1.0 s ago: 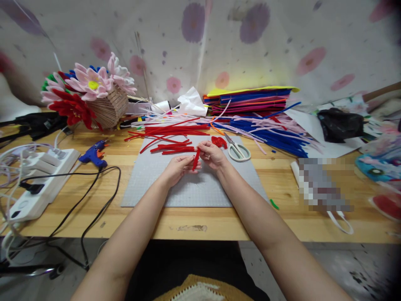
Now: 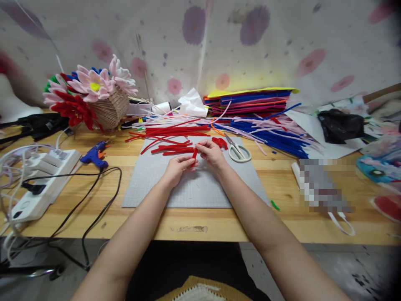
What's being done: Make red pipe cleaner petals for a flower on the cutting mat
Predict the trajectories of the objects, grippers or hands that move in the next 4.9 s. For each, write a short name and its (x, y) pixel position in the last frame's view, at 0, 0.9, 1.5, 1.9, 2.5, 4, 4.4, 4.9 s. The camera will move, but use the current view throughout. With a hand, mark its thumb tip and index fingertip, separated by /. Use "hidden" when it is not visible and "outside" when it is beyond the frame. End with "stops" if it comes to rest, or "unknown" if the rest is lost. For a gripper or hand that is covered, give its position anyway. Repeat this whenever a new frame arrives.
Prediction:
bunch of short red pipe cleaners: (194, 156) (198, 157) (198, 152) (196, 152) (189, 156) (184, 158) stops
left hand: (168, 158)/(167, 156) (169, 163)/(169, 160) (169, 157)/(168, 155) (168, 156)/(165, 155) (161, 155)/(161, 154) (154, 155)/(153, 156) (154, 157)/(154, 158) (151, 151)/(149, 153)
right hand: (167, 144)/(171, 145) (171, 145)/(177, 146) (173, 140)/(179, 143) (171, 140)/(177, 143) (164, 148)/(165, 143) (158, 157)/(154, 151) (157, 156)/(155, 154) (160, 149)/(163, 149)

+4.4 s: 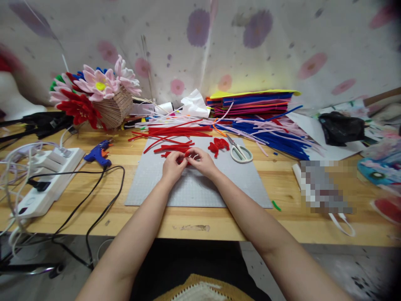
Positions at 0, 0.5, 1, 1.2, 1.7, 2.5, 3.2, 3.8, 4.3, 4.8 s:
bunch of short red pipe cleaners: (187, 158) (186, 156) (183, 152) (170, 148) (183, 153) (185, 153) (190, 156) (183, 160) (182, 156) (172, 156)
left hand: (157, 157)/(157, 157) (154, 151)/(152, 152) (153, 150)/(153, 151) (144, 146)/(143, 148) (154, 152)/(152, 152) (153, 151)/(152, 153) (160, 156)/(159, 154) (148, 148)/(145, 150) (151, 146)/(156, 146) (139, 146)/(141, 146)
right hand: (160, 156)/(158, 154) (163, 149)/(166, 149) (161, 152)/(162, 150) (162, 162)/(163, 160) (167, 151)/(168, 149) (163, 151)/(167, 143) (163, 152)/(164, 143) (157, 161)/(151, 151) (153, 158)/(153, 167) (147, 162)/(151, 167)

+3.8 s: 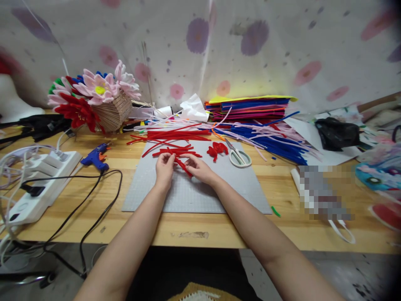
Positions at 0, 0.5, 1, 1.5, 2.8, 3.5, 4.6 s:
bunch of short red pipe cleaners: (182, 165) (181, 160) (171, 161) (172, 158) (173, 155) (175, 157) (145, 144)
left hand: (147, 153)/(144, 154) (150, 150)/(155, 150) (138, 150)/(139, 150) (138, 144)/(145, 146) (139, 144)/(144, 147) (146, 150)/(147, 151) (122, 146)/(119, 151)
right hand: (156, 166)/(150, 155) (152, 163)/(152, 171) (146, 166)/(150, 171) (148, 165)/(151, 171) (150, 162)/(151, 166) (149, 163)/(150, 171) (154, 158)/(154, 157)

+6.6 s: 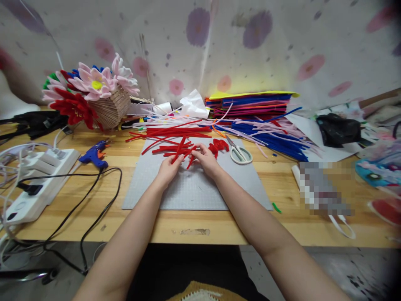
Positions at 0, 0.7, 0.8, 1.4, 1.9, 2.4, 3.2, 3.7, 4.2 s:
bunch of short red pipe cleaners: (178, 151) (188, 154) (188, 154) (189, 154) (188, 155) (187, 155) (188, 155) (185, 158) (186, 165)
single red pipe cleaner piece: (190, 161) (202, 147) (202, 147) (194, 161) (196, 153) (192, 156) (199, 147) hidden hidden
left hand: (155, 152)/(155, 158) (158, 158)/(159, 164) (158, 159)/(159, 164) (158, 158)/(160, 163) (160, 161)/(160, 158) (155, 157)/(155, 158) (157, 156)/(156, 162) (153, 161)/(153, 154) (162, 158)/(156, 161)
right hand: (163, 150)/(164, 147) (176, 142)/(179, 141) (177, 141)/(180, 141) (164, 151)/(165, 151) (170, 143)/(172, 141) (164, 145)/(168, 145) (179, 142)/(181, 141) (159, 157)/(158, 152) (161, 148)/(160, 151)

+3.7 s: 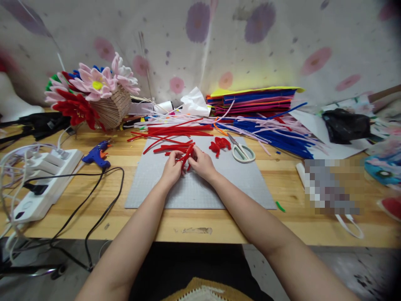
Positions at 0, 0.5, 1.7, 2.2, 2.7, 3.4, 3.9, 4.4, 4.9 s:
bunch of short red pipe cleaners: (187, 156) (188, 164) (190, 166) (194, 163) (202, 156) (194, 161) (194, 161) (188, 164) (185, 160)
left hand: (155, 160)/(154, 153) (163, 156)/(158, 159) (166, 160)/(158, 160) (167, 162)/(161, 161) (172, 171)/(165, 169) (163, 156)/(161, 148) (165, 157)/(163, 160) (154, 151)/(152, 152) (154, 146)/(155, 148)
right hand: (161, 156)/(159, 151) (162, 146)/(161, 149) (160, 146)/(162, 148) (160, 148)/(160, 149) (171, 138)/(173, 140) (161, 147)/(162, 149) (158, 151)/(162, 151) (156, 152)/(158, 151) (155, 154)/(157, 149)

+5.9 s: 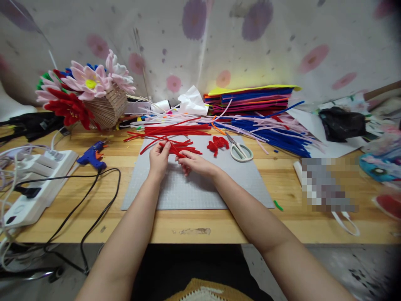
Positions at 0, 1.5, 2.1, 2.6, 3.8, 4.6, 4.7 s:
bunch of short red pipe cleaners: (172, 150) (166, 151) (167, 152) (169, 152) (161, 149) (172, 152) (173, 152)
left hand: (142, 141)/(141, 144) (135, 141)/(137, 145) (138, 141)/(143, 145) (137, 142)/(143, 145) (124, 138)/(131, 137) (138, 142)/(145, 144) (138, 143)/(144, 146)
right hand: (150, 159)/(148, 159) (150, 156)/(154, 160) (150, 159)/(153, 162) (154, 152)/(157, 157) (144, 163)/(146, 163) (146, 159)/(151, 160) (146, 160)/(151, 160)

